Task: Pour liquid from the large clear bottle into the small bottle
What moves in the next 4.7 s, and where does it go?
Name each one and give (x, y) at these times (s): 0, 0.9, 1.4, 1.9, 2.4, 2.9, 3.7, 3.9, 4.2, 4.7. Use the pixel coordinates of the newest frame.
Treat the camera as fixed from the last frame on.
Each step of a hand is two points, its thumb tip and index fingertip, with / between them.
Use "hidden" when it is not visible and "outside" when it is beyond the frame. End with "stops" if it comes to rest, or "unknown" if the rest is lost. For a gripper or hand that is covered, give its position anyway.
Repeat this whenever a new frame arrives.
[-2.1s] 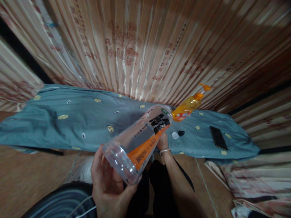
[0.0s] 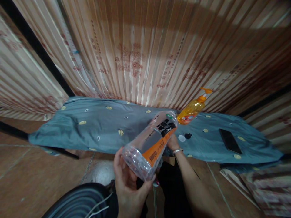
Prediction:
left hand: (153, 169)/(122, 148) (153, 169)/(117, 148) (153, 169)/(117, 148) (153, 167)/(118, 147) (152, 166)/(116, 145) (148, 169)/(116, 146) (151, 166)/(119, 143) stops

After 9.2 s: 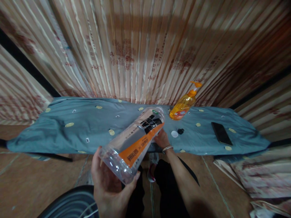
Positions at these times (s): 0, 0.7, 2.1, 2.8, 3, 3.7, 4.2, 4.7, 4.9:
left hand: (136, 168)/(100, 147) (137, 165)/(99, 146) (138, 166)/(100, 147) (138, 166)/(100, 146) (138, 167)/(100, 146) (137, 166)/(98, 147) (137, 166)/(99, 146) (136, 166)/(98, 147) (135, 166)/(105, 150)

